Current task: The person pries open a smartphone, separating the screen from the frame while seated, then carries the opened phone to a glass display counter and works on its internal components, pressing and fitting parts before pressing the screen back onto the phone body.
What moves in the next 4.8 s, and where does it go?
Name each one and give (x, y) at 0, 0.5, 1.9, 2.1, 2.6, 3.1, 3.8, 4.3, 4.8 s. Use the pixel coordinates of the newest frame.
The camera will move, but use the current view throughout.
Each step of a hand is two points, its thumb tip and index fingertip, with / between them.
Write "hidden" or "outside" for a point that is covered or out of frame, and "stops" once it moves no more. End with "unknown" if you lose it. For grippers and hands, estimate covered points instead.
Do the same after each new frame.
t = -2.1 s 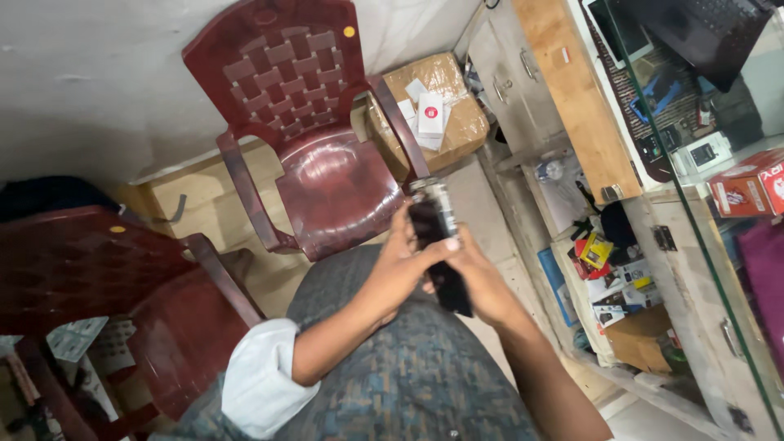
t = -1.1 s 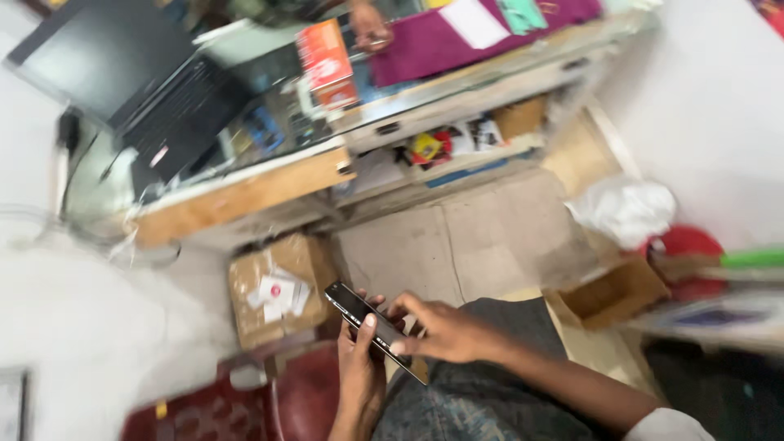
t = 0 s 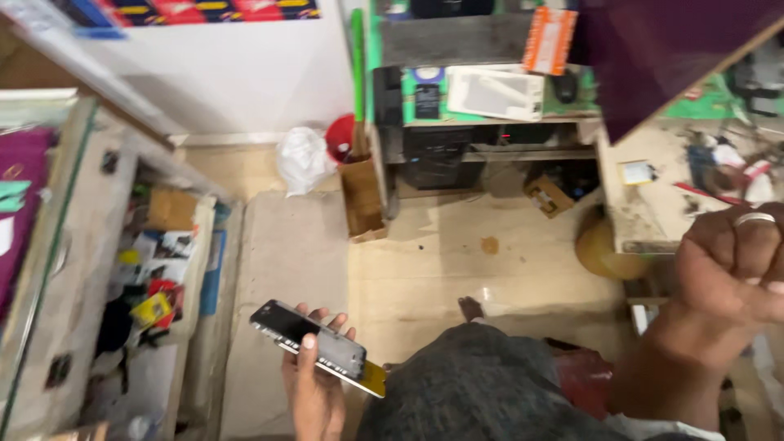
opened smartphone body with exposed battery: (321, 359) (432, 261) (460, 248) (453, 251) (458, 256) (451, 259) (429, 305) (303, 373) (205, 401)
black phone screen panel: (311, 339) (426, 239) (459, 228) (451, 234) (456, 239) (448, 241) (413, 282) (288, 360) (192, 397)
thin dark metal tool: hidden hidden outside outside outside outside (730, 115) (410, 126) (254, 192)
left hand: (311, 336)/(303, 311) (433, 233)/(415, 218) (470, 220)/(450, 207) (460, 221)/(444, 206) (468, 226)/(447, 212) (454, 230)/(441, 218) (417, 278)/(398, 259) (283, 359)/(270, 341) (172, 396)/(172, 387)
right hand: outside/(779, 295) outside outside outside outside outside (779, 118)/(770, 125) (451, 111)/(450, 117) (274, 159)/(280, 167)

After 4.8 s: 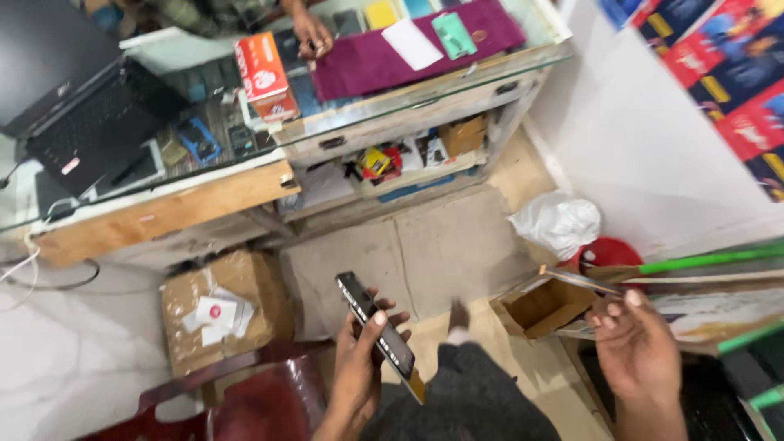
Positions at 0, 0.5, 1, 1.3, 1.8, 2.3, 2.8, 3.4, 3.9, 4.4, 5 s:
opened smartphone body with exposed battery: (380, 338) (400, 199) (395, 128) (377, 89) (372, 89) (367, 72) (370, 70) (367, 64) (366, 63) (371, 70) (369, 72)
black phone screen panel: (379, 323) (396, 190) (399, 136) (380, 96) (383, 96) (380, 78) (383, 73) (380, 71) (386, 73) (418, 62) (417, 66)
thin dark metal tool: (586, 283) (535, 156) (498, 94) (439, 93) (419, 62) hidden hidden hidden hidden hidden hidden
left hand: (380, 314)/(375, 291) (393, 173)/(387, 175) (389, 105)/(385, 121) (373, 69)/(369, 88) (369, 66)/(359, 97) (365, 56)/(350, 106) (359, 62)/(364, 89) (345, 72)/(337, 67) (345, 75)/(339, 65) (361, 91)/(362, 54) (358, 90)/(357, 62)
right hand: (642, 298)/(635, 308) (569, 140)/(560, 138) (485, 72)/(484, 74) (417, 76)/(418, 82) (405, 65)/(401, 71) (385, 64)/(387, 62) (385, 59)/(391, 55) (394, 82)/(394, 53) (401, 82)/(396, 54) (429, 72)/(426, 43) (431, 75)/(423, 47)

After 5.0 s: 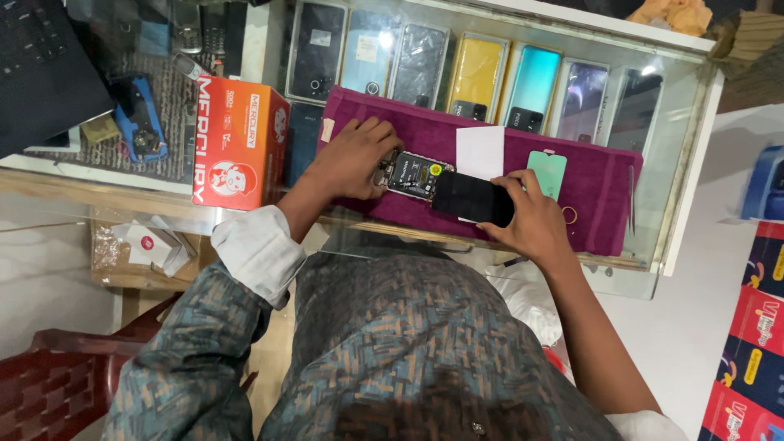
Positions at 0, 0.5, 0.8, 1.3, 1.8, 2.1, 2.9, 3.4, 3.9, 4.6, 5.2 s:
opened smartphone body with exposed battery: (407, 173) (407, 176) (404, 176) (389, 179) (368, 178) (368, 177) (365, 176) stops
black phone screen panel: (473, 200) (473, 202) (467, 205) (452, 204) (434, 201) (436, 203) (430, 205) stops
left hand: (379, 190)/(399, 149) (384, 193)/(399, 147) (381, 197)/(398, 150) (373, 205)/(393, 154) (359, 205)/(378, 152) (359, 202)/(374, 152) (360, 201)/(366, 154) (361, 200)/(365, 158) (360, 200)/(366, 157) (371, 196)/(378, 152) (407, 162)/(401, 146)
right hand: (481, 228)/(496, 183) (481, 231)/(497, 186) (476, 231)/(489, 186) (462, 231)/(471, 184) (448, 226)/(453, 180) (446, 229)/(455, 181) (433, 184)/(442, 165) (416, 169)/(422, 159) (412, 171)/(413, 161) (411, 171)/(410, 164) (419, 163)/(423, 157)

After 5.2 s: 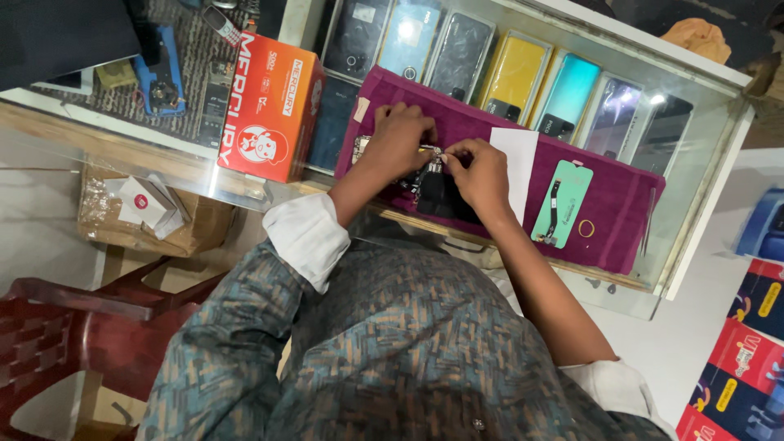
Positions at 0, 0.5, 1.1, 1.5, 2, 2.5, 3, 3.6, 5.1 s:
opened smartphone body with exposed battery: (394, 165) (398, 164) (399, 164) (399, 164) (399, 164) (399, 164) (399, 164) (386, 161) (379, 155)
thin dark metal tool: hidden hidden (483, 188) (469, 203) (482, 208) (453, 231) (441, 199) (410, 159) (390, 134)
left hand: (436, 154)/(432, 138) (433, 155)/(430, 144) (450, 154)/(450, 147) (460, 191)/(458, 197) (447, 199)/(451, 207) (456, 206)/(456, 199) (419, 197)/(419, 192) (379, 157)/(376, 151) (377, 140)/(367, 124)
right hand: (446, 157)/(451, 152) (450, 147)/(452, 148) (491, 165)/(468, 141) (465, 206)/(490, 143) (471, 216)/(479, 192) (458, 214)/(465, 209) (451, 199)/(453, 187) (416, 171)/(416, 154) (414, 151)/(386, 139)

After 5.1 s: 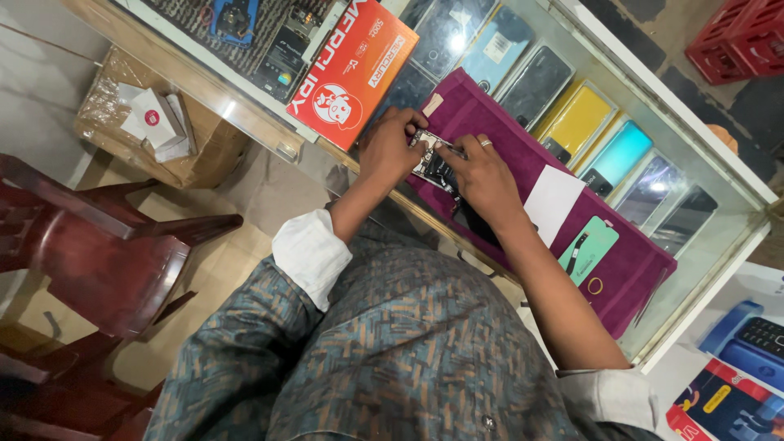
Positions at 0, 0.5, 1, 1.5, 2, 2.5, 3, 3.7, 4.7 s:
opened smartphone body with exposed battery: (436, 163) (435, 156) (440, 154) (440, 156) (440, 155) (440, 155) (442, 156) (447, 161) (469, 171)
left hand: (426, 146)/(422, 127) (430, 142)/(425, 123) (432, 140)/(426, 122) (431, 140)/(426, 121) (431, 140)/(426, 121) (431, 140)/(427, 121) (431, 139)/(427, 121) (428, 142)/(425, 123) (474, 168)/(474, 150)
right hand: (459, 168)/(438, 148) (452, 159)/(441, 145) (456, 156)/(445, 141) (456, 156)/(443, 142) (454, 155)/(442, 142) (452, 156)/(446, 147) (453, 156)/(443, 145) (456, 146)/(450, 134) (492, 192)/(493, 177)

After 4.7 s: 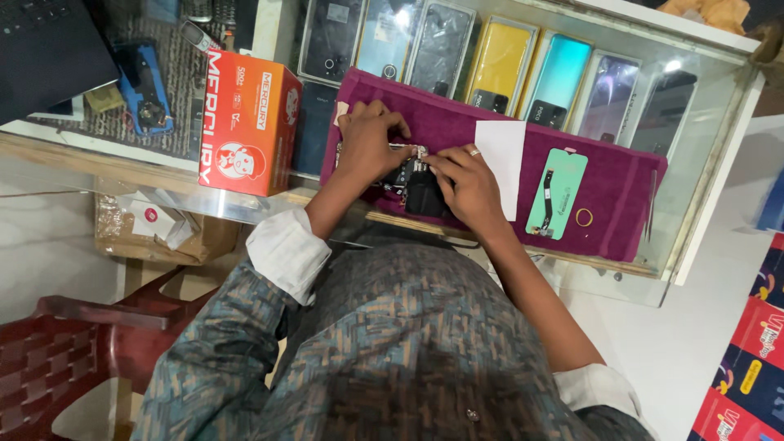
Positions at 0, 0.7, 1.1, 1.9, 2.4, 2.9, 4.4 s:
right hand: (434, 172)/(427, 158) (431, 170)/(421, 158) (428, 164)/(424, 157) (428, 149)/(429, 138) (425, 147)/(427, 136) stops

